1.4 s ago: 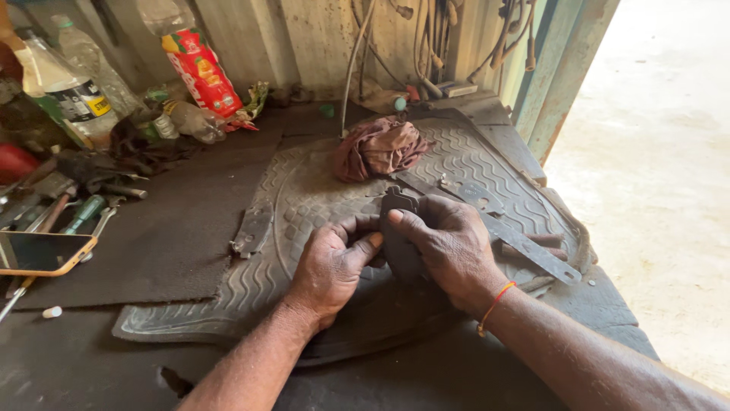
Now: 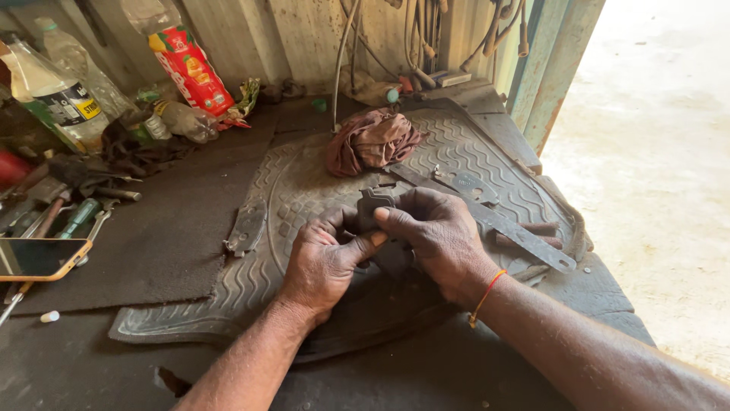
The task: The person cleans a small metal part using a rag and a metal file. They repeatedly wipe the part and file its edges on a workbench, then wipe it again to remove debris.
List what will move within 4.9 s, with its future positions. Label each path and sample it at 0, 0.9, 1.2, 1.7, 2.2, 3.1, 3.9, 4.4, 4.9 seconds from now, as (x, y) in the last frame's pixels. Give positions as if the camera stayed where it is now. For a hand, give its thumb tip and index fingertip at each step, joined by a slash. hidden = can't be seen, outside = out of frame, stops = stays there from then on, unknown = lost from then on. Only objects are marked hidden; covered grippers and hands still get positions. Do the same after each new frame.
dark brake pad: (384, 228) (363, 212) (363, 220) (364, 221) (364, 216) (362, 220) (359, 212) (354, 234) (363, 222)
left hand: (384, 234)/(382, 225) (359, 221)/(352, 199) (352, 219)/(356, 207) (355, 218)/(353, 216) (348, 213)/(347, 204) (349, 215)/(349, 210) (314, 195)/(324, 186) (339, 199)/(347, 206) (312, 190)/(345, 185)
right hand: (380, 215)/(383, 220) (384, 235)/(382, 222) (387, 239)/(387, 226) (383, 242)/(389, 229) (388, 222)/(383, 210) (384, 224)/(387, 221) (400, 223)/(381, 202) (363, 246)/(378, 253) (365, 248)/(395, 233)

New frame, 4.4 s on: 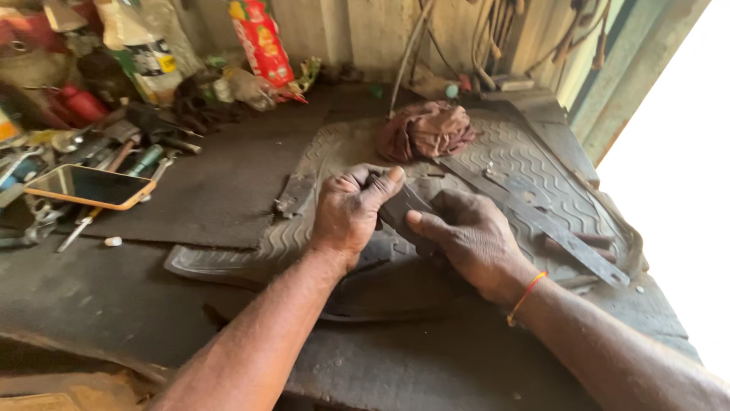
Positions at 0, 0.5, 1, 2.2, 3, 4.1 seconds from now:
dark brake pad: (405, 209) (415, 199) (403, 203) (403, 187) (398, 202) (401, 201)
left hand: (396, 173)/(401, 181) (373, 159)/(403, 160) (380, 187)/(394, 146) (376, 168)/(389, 158) (388, 174)/(402, 171) (381, 169)/(386, 177)
right hand: (413, 221)/(424, 231) (412, 224)/(443, 215) (400, 239)/(408, 195) (430, 207)/(419, 190) (417, 228)/(408, 201) (413, 242)/(416, 191)

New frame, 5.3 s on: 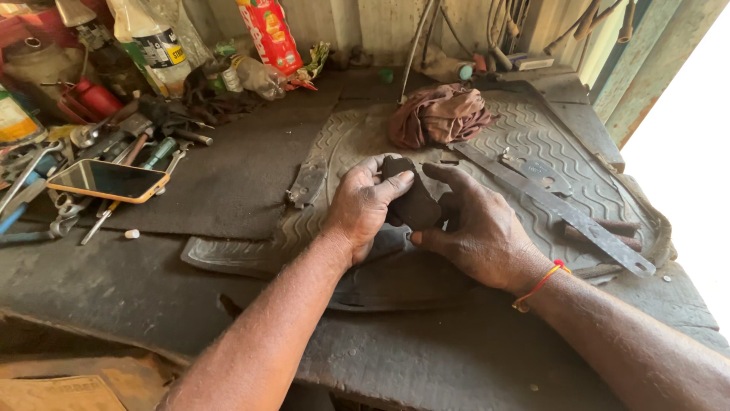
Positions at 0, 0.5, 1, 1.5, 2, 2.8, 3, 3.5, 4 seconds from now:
dark brake pad: (411, 195) (412, 196) (407, 196) (409, 196) (410, 198) (423, 185) (429, 184) (435, 187) (410, 191)
left hand: (409, 173)/(411, 165) (408, 173)/(410, 169) (403, 177)/(407, 169) (398, 184)/(405, 170) (401, 181)/(389, 154) (404, 162)/(406, 176) (405, 164)/(403, 183) (413, 173)/(402, 193) (383, 166)/(394, 172)
right hand: (418, 242)/(429, 170) (415, 242)/(428, 167) (413, 243)/(425, 170) (413, 241)/(422, 168) (410, 242)/(418, 179) (446, 181)/(444, 214) (463, 174)/(459, 214) (471, 164)/(462, 198) (424, 215)/(434, 180)

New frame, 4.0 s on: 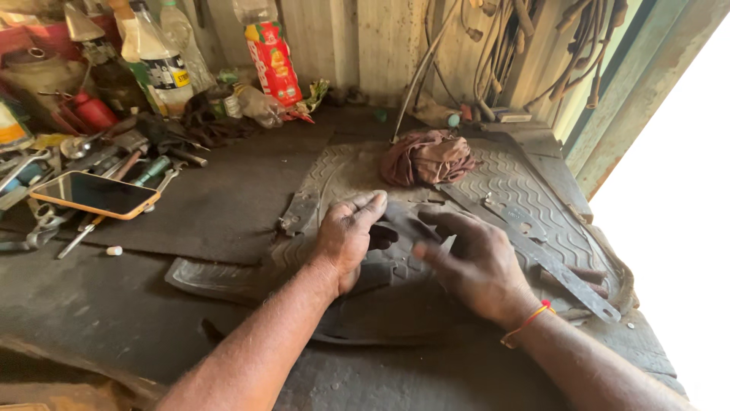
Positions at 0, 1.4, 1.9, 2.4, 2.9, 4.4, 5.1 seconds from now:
dark brake pad: (405, 224) (416, 219) (413, 220) (415, 222) (406, 227) (397, 251) (403, 255)
long flat metal file blade: (528, 248) (528, 248) (528, 248) (528, 248) (528, 248) (486, 218) (438, 298)
left hand: (380, 197)/(389, 204) (411, 239)/(422, 187) (410, 236)/(425, 195) (411, 242)/(425, 185) (392, 196)/(403, 206) (391, 224)/(391, 217) (388, 218)/(390, 219)
right hand: (418, 249)/(428, 215) (408, 270)/(427, 220) (409, 271)/(431, 199) (408, 270)/(431, 202) (403, 277)/(421, 201) (504, 220)/(491, 193) (446, 322)/(430, 285)

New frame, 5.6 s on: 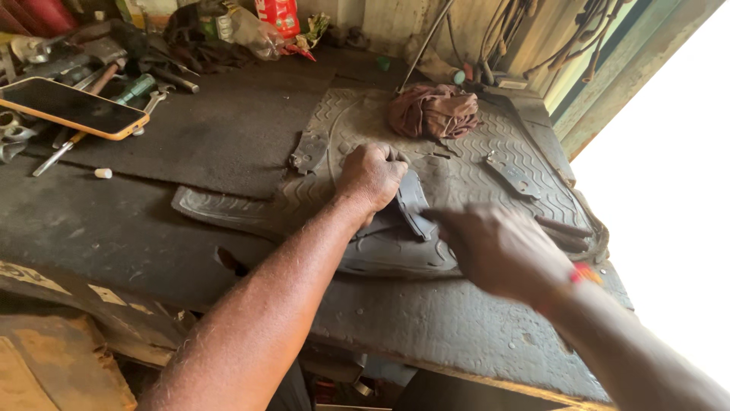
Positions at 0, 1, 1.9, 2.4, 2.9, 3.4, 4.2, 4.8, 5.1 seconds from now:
dark brake pad: (412, 205) (416, 213) (420, 214) (425, 210) (422, 216) (416, 202) (424, 205) (431, 215) (468, 187)
folded brown sandpaper: (563, 233) (563, 233) (550, 211) (456, 212) (425, 193) (426, 223) (433, 181) (465, 257) (468, 260)
left hand: (402, 166)/(402, 169) (400, 166)/(404, 170) (416, 179)/(418, 167) (408, 191)/(408, 175) (405, 192)/(407, 177) (386, 189)/(409, 175) (384, 191)/(407, 180) (433, 206)/(409, 175) (468, 201)/(455, 163)
right hand: (436, 229)/(424, 211) (431, 201)/(416, 184) (536, 226)/(535, 209) (449, 196)/(462, 196) (414, 192)/(421, 186) (423, 218)/(426, 213) (426, 177)/(436, 176) (467, 234)/(467, 228) (467, 240)/(465, 230)

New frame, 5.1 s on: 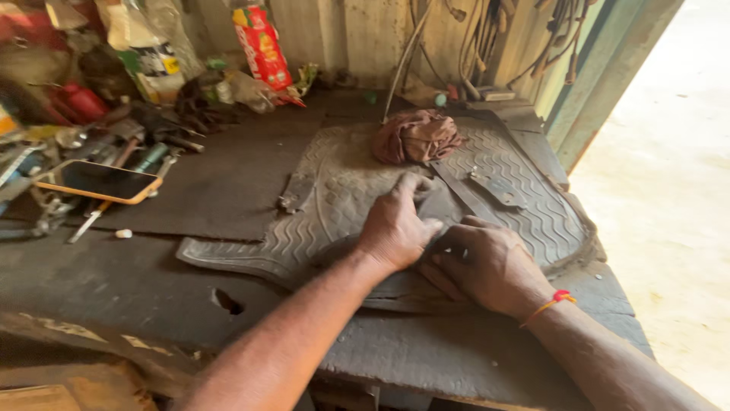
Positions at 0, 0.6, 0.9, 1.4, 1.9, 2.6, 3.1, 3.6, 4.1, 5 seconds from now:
dark brake pad: (436, 208) (328, 167) (350, 181) (352, 184) (354, 188) (356, 182) (351, 182) (345, 181) stops
dark brake pad: (354, 248) (354, 248) (354, 248) (354, 248) (354, 248) (354, 248) (354, 248) (358, 237) (346, 247) (425, 247)
maroon rag: (417, 137) (417, 137) (404, 136) (346, 159) (364, 138) (464, 116) (487, 176) (437, 170) (427, 166) (428, 166)
long flat metal file blade: (479, 205) (479, 205) (479, 205) (479, 205) (479, 205) (479, 205) (479, 205) (479, 205) (479, 205) (537, 236)
folded brown sandpaper: (441, 277) (447, 271) (433, 264) (433, 264) (433, 264) (433, 264) (433, 264) (433, 264) (433, 264) hidden
left hand: (444, 220)/(428, 185) (306, 139)/(310, 130) (315, 129)/(369, 140) (313, 134)/(359, 139) (311, 134)/(374, 147) (353, 150)/(362, 148) (358, 160)/(332, 121) (368, 253)/(348, 221) (342, 237)/(336, 226) (430, 261)/(425, 225)
right hand: (441, 258)/(442, 248) (448, 251)/(446, 241) (407, 148)/(407, 115) (351, 181)/(347, 167) (366, 150)/(363, 138) (464, 144)/(457, 122) (500, 164)/(508, 152) (470, 172)/(490, 129) (423, 209)/(429, 173) (561, 272)/(561, 242)

